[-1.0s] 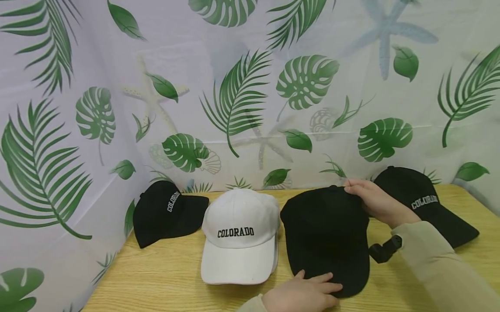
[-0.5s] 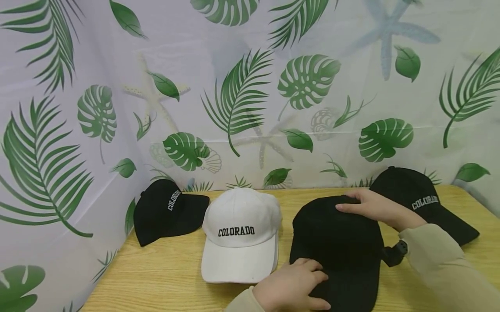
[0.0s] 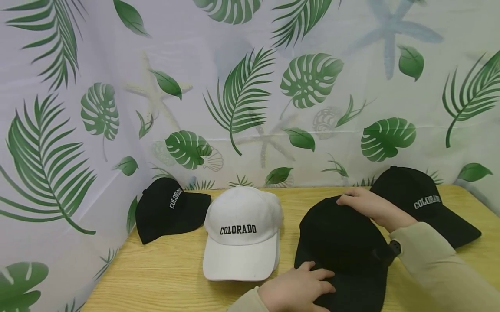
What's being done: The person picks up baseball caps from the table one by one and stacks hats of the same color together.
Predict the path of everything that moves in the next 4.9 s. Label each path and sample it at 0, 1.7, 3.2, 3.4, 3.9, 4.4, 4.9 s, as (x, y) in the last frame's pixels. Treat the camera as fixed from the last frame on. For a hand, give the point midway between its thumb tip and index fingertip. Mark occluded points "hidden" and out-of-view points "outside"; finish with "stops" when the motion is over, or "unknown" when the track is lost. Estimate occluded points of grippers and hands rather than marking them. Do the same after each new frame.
left hand: (335, 290) (338, 298) (241, 213) (222, 209) (214, 207) (212, 212) (205, 209)
right hand: (337, 200) (353, 192) (345, 209) (345, 211) (343, 214) stops

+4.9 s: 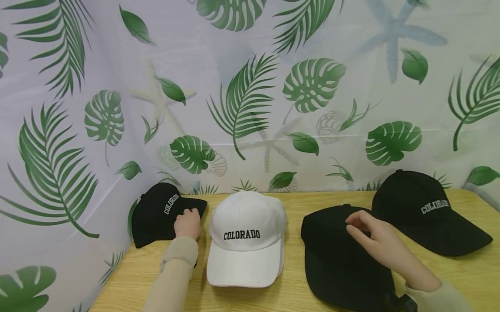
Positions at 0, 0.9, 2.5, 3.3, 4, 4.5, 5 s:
black COLORADO baseball cap: (163, 212) (162, 199) (327, 230) (349, 245) (359, 253) (338, 250) (333, 251)
left hand: (209, 213) (183, 198) (302, 248) (323, 267) (305, 215) (285, 202) (277, 202)
right hand: (345, 220) (343, 223) (376, 196) unknown

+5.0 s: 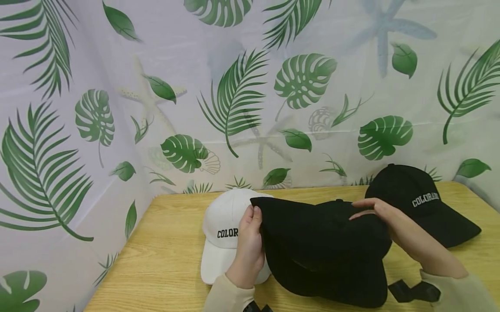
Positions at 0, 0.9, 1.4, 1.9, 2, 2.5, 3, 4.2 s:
black COLORADO baseball cap: (324, 246) (317, 252) (322, 245) (337, 246) (346, 253) (351, 265) (331, 273) (347, 250)
left hand: (269, 199) (257, 205) (262, 201) (288, 204) (298, 213) (312, 242) (303, 238) (299, 214)

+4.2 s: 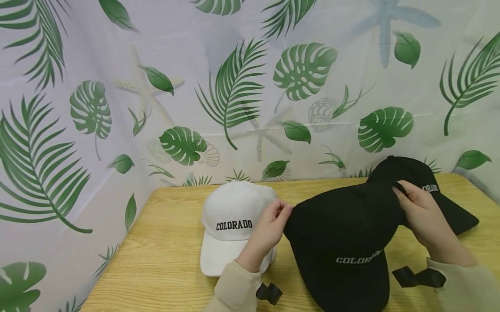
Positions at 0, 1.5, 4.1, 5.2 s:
black COLORADO baseball cap: (344, 243) (353, 246) (355, 253) (356, 256)
left hand: (297, 207) (322, 230) (308, 216) (332, 202)
right hand: (385, 190) (381, 207) unknown

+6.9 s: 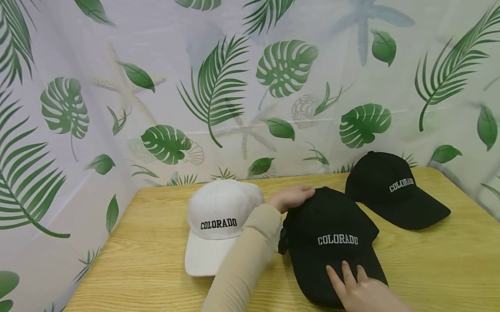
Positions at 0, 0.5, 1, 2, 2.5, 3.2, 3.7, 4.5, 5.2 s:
black COLORADO baseball cap: (393, 189) (393, 189) (393, 189) (393, 189) (393, 189) (393, 189) (393, 189) (395, 187) (368, 159)
left hand: (318, 187) (313, 192) (319, 186) (338, 205) (323, 213) (312, 224) (312, 226) (312, 228) (315, 219)
right hand: (328, 276) (329, 284) (324, 289) (329, 272) (365, 207) (412, 192) (428, 209) (433, 198) (417, 182)

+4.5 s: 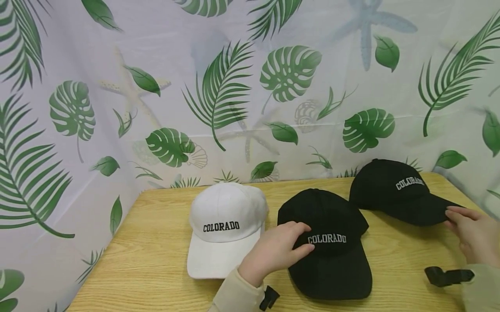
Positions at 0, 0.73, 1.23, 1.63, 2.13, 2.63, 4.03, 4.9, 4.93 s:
black COLORADO baseball cap: (398, 192) (372, 163) (320, 178) (315, 177) (347, 236) (334, 232) (328, 244) stops
left hand: (315, 232) (317, 223) (312, 205) (297, 200) (305, 228) (302, 231) (289, 222) (285, 218) (285, 218)
right hand: (438, 203) (421, 187) (376, 205) (375, 200) (394, 189) unknown

